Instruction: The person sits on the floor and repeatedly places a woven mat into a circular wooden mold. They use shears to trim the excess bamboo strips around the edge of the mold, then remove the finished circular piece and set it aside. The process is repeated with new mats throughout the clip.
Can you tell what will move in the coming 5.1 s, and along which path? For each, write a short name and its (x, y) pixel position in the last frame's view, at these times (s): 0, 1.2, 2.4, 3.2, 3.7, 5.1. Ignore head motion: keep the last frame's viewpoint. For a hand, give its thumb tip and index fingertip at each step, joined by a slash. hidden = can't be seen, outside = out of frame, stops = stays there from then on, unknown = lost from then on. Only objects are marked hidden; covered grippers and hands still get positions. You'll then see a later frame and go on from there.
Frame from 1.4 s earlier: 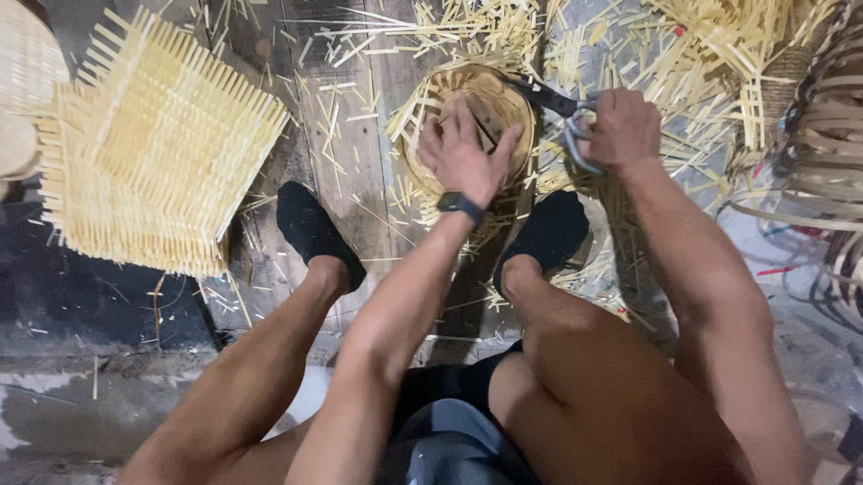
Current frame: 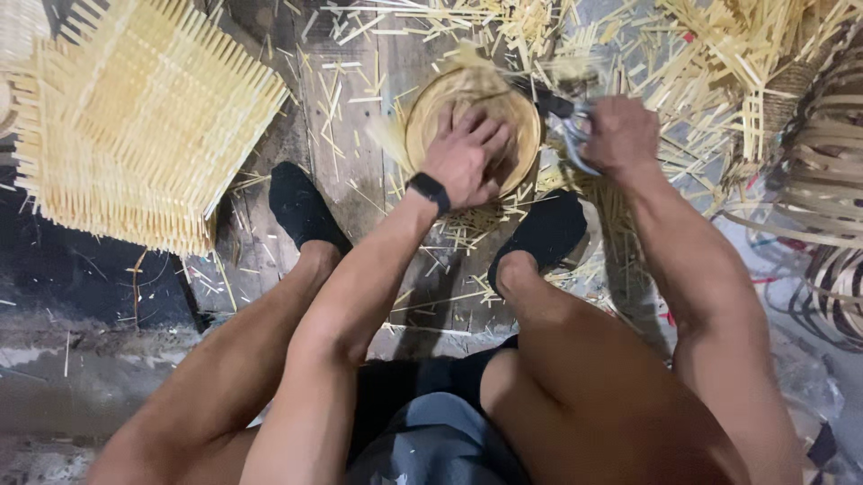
large metal shears: (558, 108) (562, 114) (551, 102) (670, 98) stops
round wooden mold: (472, 132) (472, 134) (466, 145) (480, 154) (489, 166) (478, 125)
round woven bamboo tray: (469, 132) (472, 136) (464, 147) (474, 155) (482, 167) (477, 125)
left hand: (496, 182)/(506, 113) (498, 177)/(493, 109) (492, 190)/(500, 130) (481, 99)/(475, 78) (495, 102)/(496, 91) (438, 168)/(437, 165)
right hand: (588, 134)/(602, 121) (583, 123)/(594, 117) (590, 117)/(591, 118) (530, 154)/(539, 144) (533, 155)/(539, 158) (521, 159)/(531, 163)

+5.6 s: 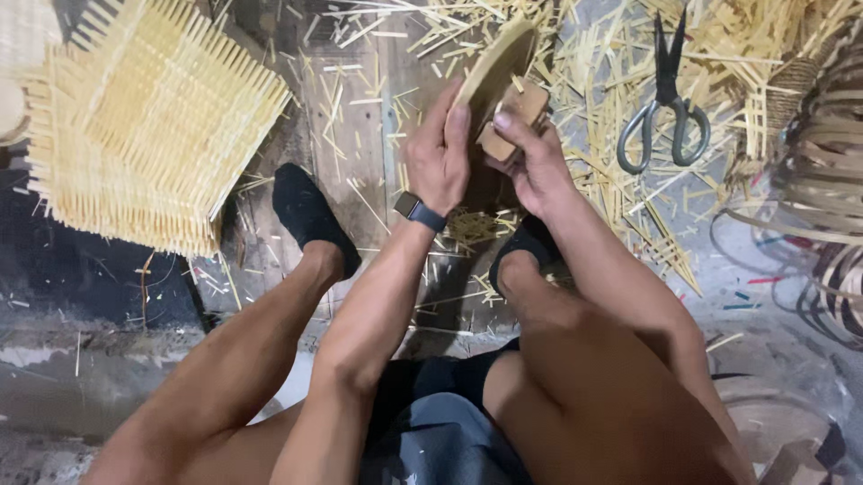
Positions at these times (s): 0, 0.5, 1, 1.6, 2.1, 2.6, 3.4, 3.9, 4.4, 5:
round wooden mold: (510, 115) (512, 104) (594, 158) (533, 160) (517, 158) (497, 126) (470, 149) hidden hidden hidden
round woven bamboo tray: (491, 78) (500, 69) (431, 95) (461, 13) hidden hidden hidden hidden hidden hidden
woven bamboo mat: (173, 100) (173, 100) (173, 100) (173, 100) (173, 100) (173, 100) (375, 75) (471, 84) (474, 86) (481, 91)
left hand: (460, 112)/(454, 82) (449, 67)/(454, 55) (361, 52)/(355, 53) (422, 102)/(441, 74) unknown
right hand: (503, 121)/(496, 109) (503, 124)/(496, 108) (651, 181)/(604, 137) (574, 176)/(548, 153) (600, 164)/(572, 152) (570, 144)/(562, 132) (576, 115)/(545, 117) (532, 110)/(540, 94) (598, 102)/(595, 89) outside

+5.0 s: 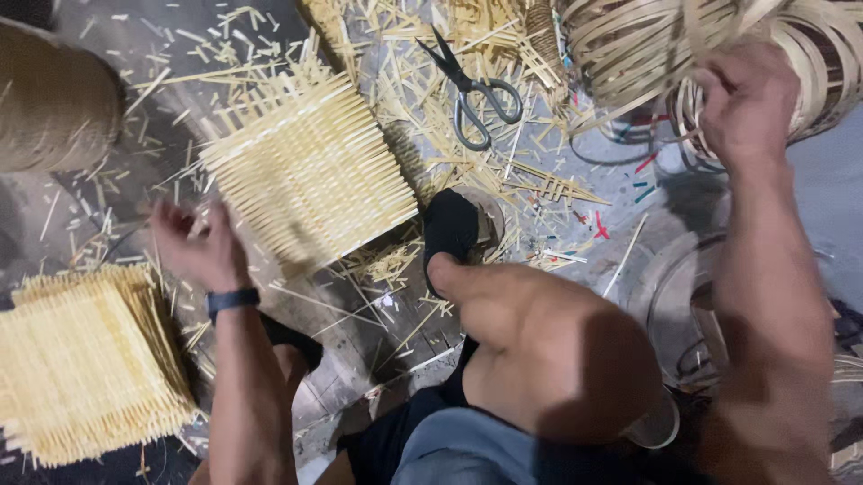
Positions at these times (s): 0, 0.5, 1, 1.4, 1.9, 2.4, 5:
woven bamboo mat: (310, 168) (310, 168) (310, 168) (310, 168) (310, 168) (310, 168) (344, 165)
thin bamboo hoop: hidden (350, 151) (330, 165) (280, 163) (303, 179) (317, 178) (346, 170)
left hand: (221, 197)/(172, 193) (218, 184)/(256, 165) (232, 200)/(261, 209) (339, 192)/(326, 188) (203, 194)/(226, 211) (246, 203)/(245, 199) (299, 127)/(297, 137)
right hand: (699, 89)/(703, 79) (429, 68)/(415, 87) (332, 47)/(388, 75) (325, 80)/(325, 108) (344, 92)/(363, 138) (367, 138)/(365, 129) (346, 242)/(327, 210)

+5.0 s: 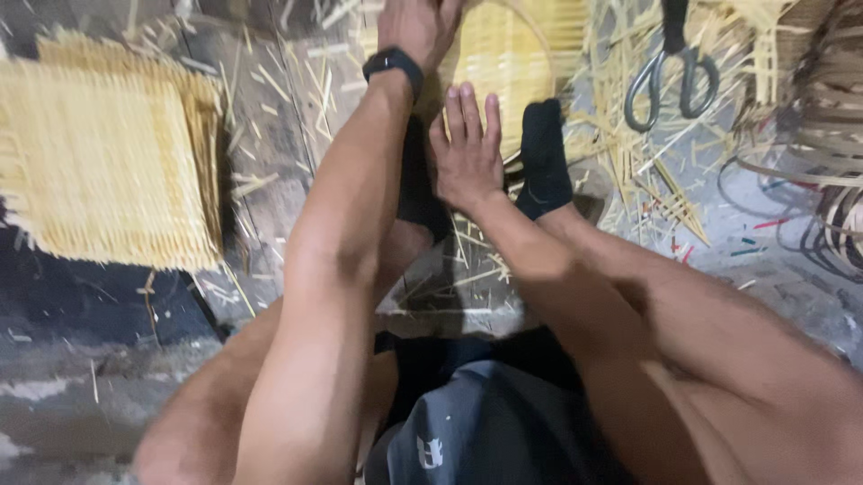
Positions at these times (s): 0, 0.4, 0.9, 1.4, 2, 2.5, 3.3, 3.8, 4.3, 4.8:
large metal shears: (673, 50) (673, 50) (673, 50) (673, 50) (673, 50) (673, 50) (673, 50) (671, 74) (669, 83) (576, 113)
round wooden mold: hidden hidden hidden hidden (489, 72) (471, 107) (474, 109) (497, 103) (487, 97) (481, 107)
woven bamboo mat: (492, 67) (490, 93) (478, 71) (462, 70) (497, 105) (493, 136) (474, 112) (515, 96) (512, 87) (494, 110)
thin bamboo hoop: (485, 74) (486, 102) (472, 92) (464, 91) (488, 61) (471, 107) (474, 109) (497, 103) (487, 100) (482, 110)
left hand: outside (482, 1)/(464, 17) outside (395, 53)/(397, 79) (459, 35)/outside (451, 189)/(462, 167) (398, 124)/(378, 99) (496, 142)/(466, 73) (506, 143)/(465, 65) (500, 151)/(464, 69)
right hand: (440, 156)/(441, 110) (513, 9)/(521, 36) outside (401, 23)/(446, 24) (761, 24)/(786, 16) (516, 143)/(550, 47) (463, 160)/(460, 84) (639, 115)/(686, 96) (630, 123)/(634, 128) (552, 146)/(569, 158)

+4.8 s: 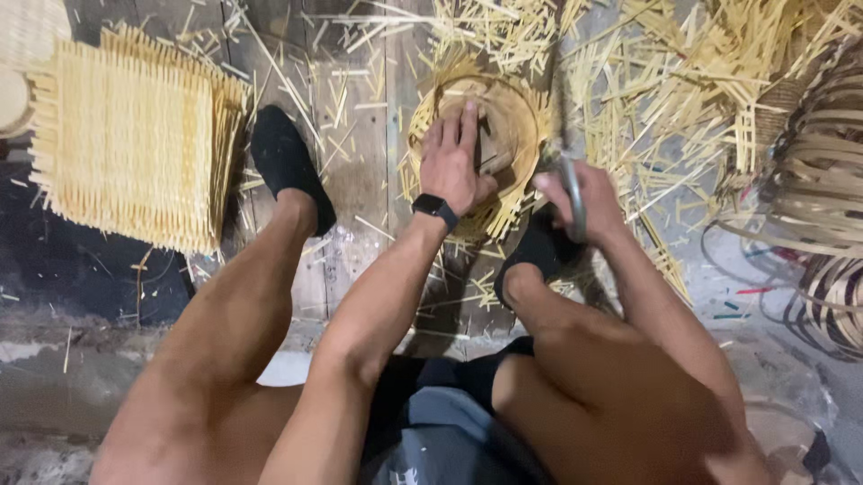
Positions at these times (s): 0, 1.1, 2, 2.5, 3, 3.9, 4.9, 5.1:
large metal shears: (564, 151) (558, 119) (561, 124) (566, 128) (564, 128) (543, 120) (552, 123) (549, 116)
round wooden mold: (479, 135) (492, 141) (482, 148) (479, 151) (473, 150) (476, 158) stops
woven bamboo mat: (479, 140) (486, 146) (480, 147) (477, 150) (471, 149) (474, 158) stops
thin bamboo hoop: (479, 137) (486, 143) (480, 147) (477, 150) (471, 149) (474, 158) stops
left hand: (493, 178)/(465, 98) (494, 182)/(484, 102) (487, 190)/(466, 108) (499, 177)/(464, 108) (502, 176)/(472, 117) (476, 202)/(505, 159) (485, 195)/(507, 136) (466, 207)/(508, 145)
right hand: (541, 179)/(558, 192) (578, 139)/(595, 130) (578, 143)/(596, 138) (583, 145)/(601, 150) (571, 149)/(589, 148) (568, 124)/(580, 127) (585, 127)/(595, 132) (582, 106)/(591, 103)

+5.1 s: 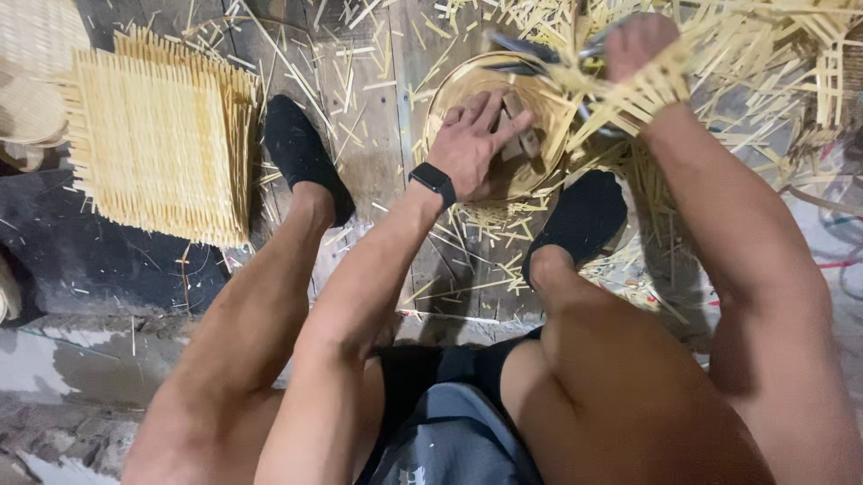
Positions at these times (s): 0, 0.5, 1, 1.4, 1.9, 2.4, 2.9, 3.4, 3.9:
large metal shears: (573, 70) (748, 27) (743, 60) stops
round wooden mold: (496, 128) (493, 122) (508, 127) (509, 128) (513, 133) (514, 106) (524, 92) (540, 104) (525, 117)
woven bamboo mat: (496, 128) (493, 122) (508, 127) (509, 128) (513, 133) (514, 106) (513, 78) (532, 76) (493, 90)
thin bamboo hoop: (496, 128) (493, 122) (508, 127) (509, 128) (513, 133) (514, 106) (513, 78) (532, 76) (493, 90)
left hand: (488, 182)/(529, 109) (513, 151)/(498, 91) (492, 68)/(485, 51) (499, 64)/(485, 52) (450, 124)/(441, 119) (469, 156)/(474, 159) (457, 139)/(459, 132) (520, 85)/(505, 56) (436, 59)/(438, 58)
right hand: (622, 51)/(633, 46) (716, 35)/(749, 46) (577, 115)/(589, 97) (568, 108)/(576, 105) (568, 154)/(567, 156) (557, 149)/(551, 145) (587, 119)/(566, 109) (525, 115)/(523, 104) (532, 127)/(536, 105)

